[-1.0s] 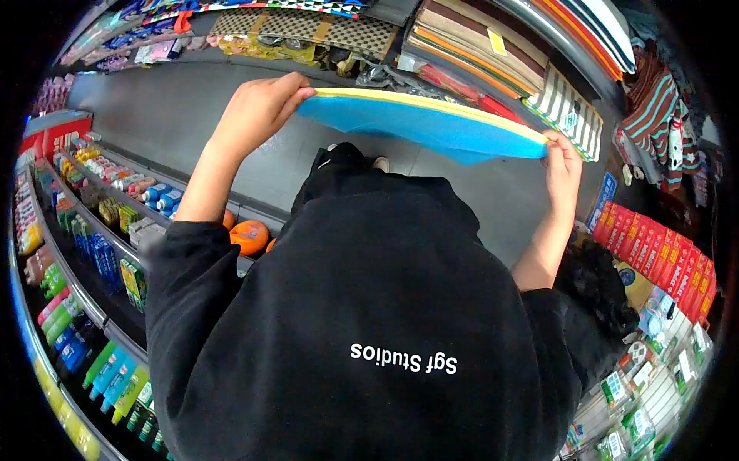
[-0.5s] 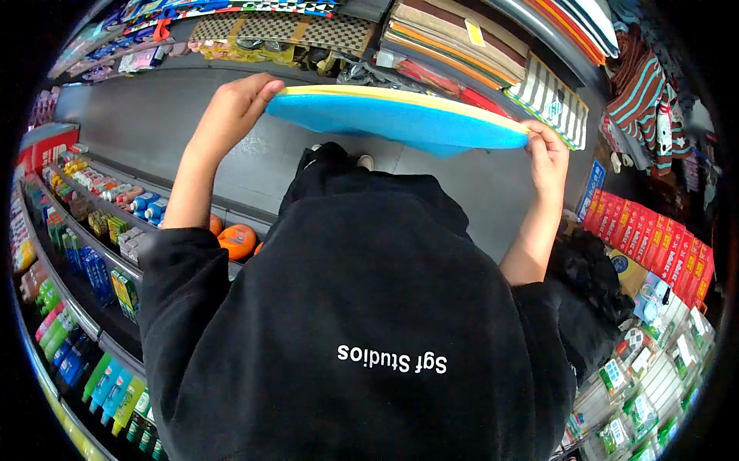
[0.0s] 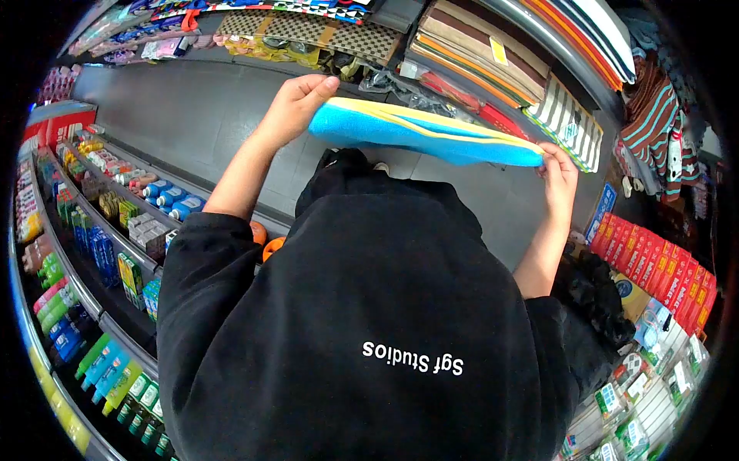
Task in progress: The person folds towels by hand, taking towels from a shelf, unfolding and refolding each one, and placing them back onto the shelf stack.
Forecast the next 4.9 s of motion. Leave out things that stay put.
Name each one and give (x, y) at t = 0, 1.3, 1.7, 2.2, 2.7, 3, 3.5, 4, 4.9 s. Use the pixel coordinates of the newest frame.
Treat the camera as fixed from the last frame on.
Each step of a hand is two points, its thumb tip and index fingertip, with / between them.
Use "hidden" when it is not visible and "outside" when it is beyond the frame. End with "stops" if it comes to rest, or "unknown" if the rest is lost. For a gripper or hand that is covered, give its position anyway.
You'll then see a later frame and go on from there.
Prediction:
blue towel with yellow edge: (426, 133) (437, 141) (436, 140) (431, 145) (414, 130) (404, 117) (388, 115) (383, 130) (401, 140)
left hand: (334, 82)/(328, 103) (345, 128)/(346, 109) (340, 122)/(332, 115) (339, 123)/(331, 115) (326, 104)/(322, 93) (340, 80)/(339, 66) (382, 88)/(380, 55) (389, 120)/(376, 91) (369, 147)/(366, 108)
right hand: (545, 153)/(537, 145) (545, 163)/(538, 154) (547, 161)/(540, 152) (540, 162)/(532, 154) (511, 161)/(509, 152) (507, 156)/(506, 146) (481, 123)/(483, 106) (399, 119)/(393, 98) (461, 127)/(461, 115)

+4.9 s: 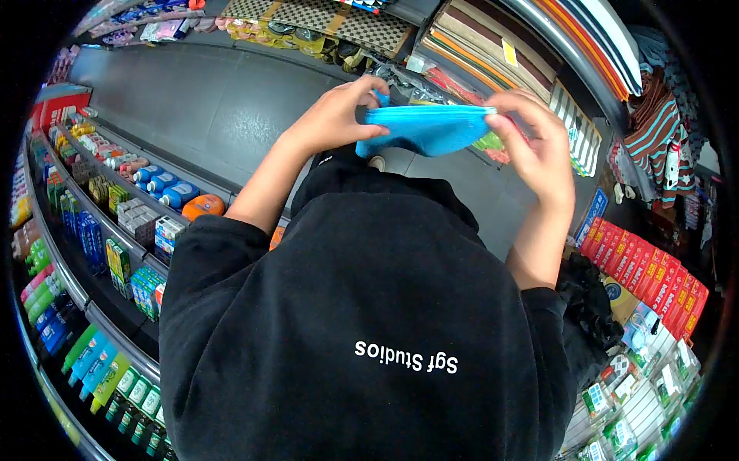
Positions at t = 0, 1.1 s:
blue towel with yellow edge: (424, 128) (424, 112)
left hand: (386, 134)/(386, 95) (301, 89)/(294, 76)
right hand: (489, 120)/(490, 109) (585, 133)/(585, 120)

